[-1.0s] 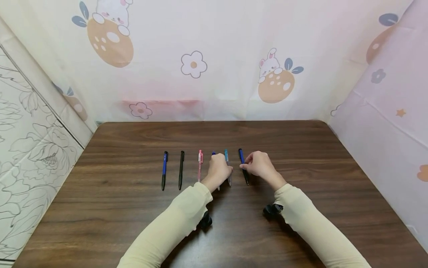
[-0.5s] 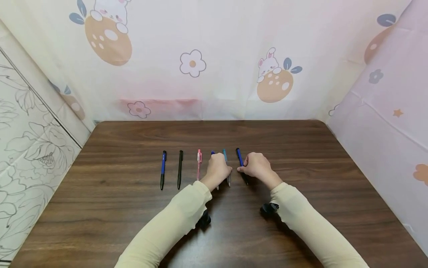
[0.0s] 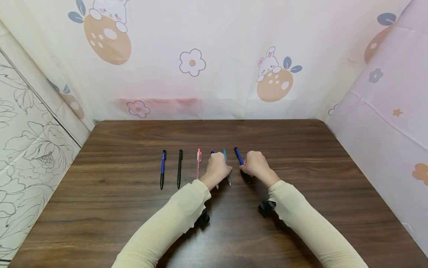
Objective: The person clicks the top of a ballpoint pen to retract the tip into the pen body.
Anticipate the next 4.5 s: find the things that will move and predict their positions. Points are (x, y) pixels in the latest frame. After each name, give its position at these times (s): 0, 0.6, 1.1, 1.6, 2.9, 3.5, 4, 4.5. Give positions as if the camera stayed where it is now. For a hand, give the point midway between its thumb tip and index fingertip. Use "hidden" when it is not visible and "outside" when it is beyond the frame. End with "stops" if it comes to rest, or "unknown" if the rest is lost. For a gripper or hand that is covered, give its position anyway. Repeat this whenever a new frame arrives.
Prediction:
blue ballpoint pen with black grip: (241, 165) (244, 164) (245, 165) (244, 164) (225, 166) (222, 169) stops
left hand: (236, 169) (235, 171) (237, 169) (234, 163) (224, 152) (222, 148) (221, 145) (221, 145)
right hand: (250, 169) (252, 169) (252, 167) (249, 167) (230, 169) (227, 173) (224, 175) (223, 175)

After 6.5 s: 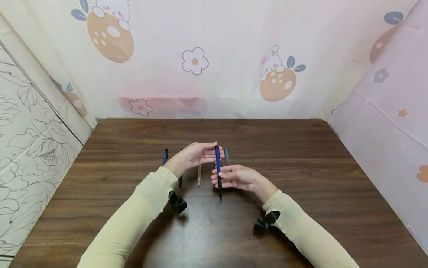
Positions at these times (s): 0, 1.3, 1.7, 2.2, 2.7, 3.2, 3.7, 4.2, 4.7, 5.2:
blue ballpoint pen with black grip: (219, 173) (219, 173) (219, 173) (219, 171) (219, 171) (219, 169) (222, 171) (225, 171) (231, 169) (237, 168)
left hand: (226, 146) (224, 147) (224, 147) (225, 145) (224, 145) (223, 142) (222, 146) (222, 151) (220, 156) (221, 162)
right hand: (222, 175) (222, 176) (222, 175) (222, 174) (222, 175) (222, 173) (227, 174) (232, 174) (236, 171) (243, 171)

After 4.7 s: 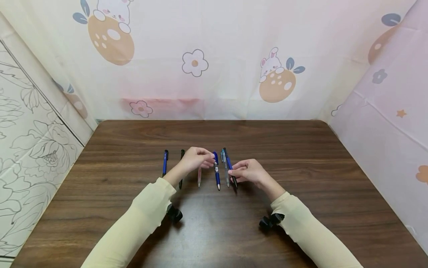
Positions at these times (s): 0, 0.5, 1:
blue ballpoint pen with black grip: (231, 170) (237, 169) (240, 169)
left hand: (220, 157) (221, 163) (209, 166)
right hand: (236, 172) (243, 172) (245, 173)

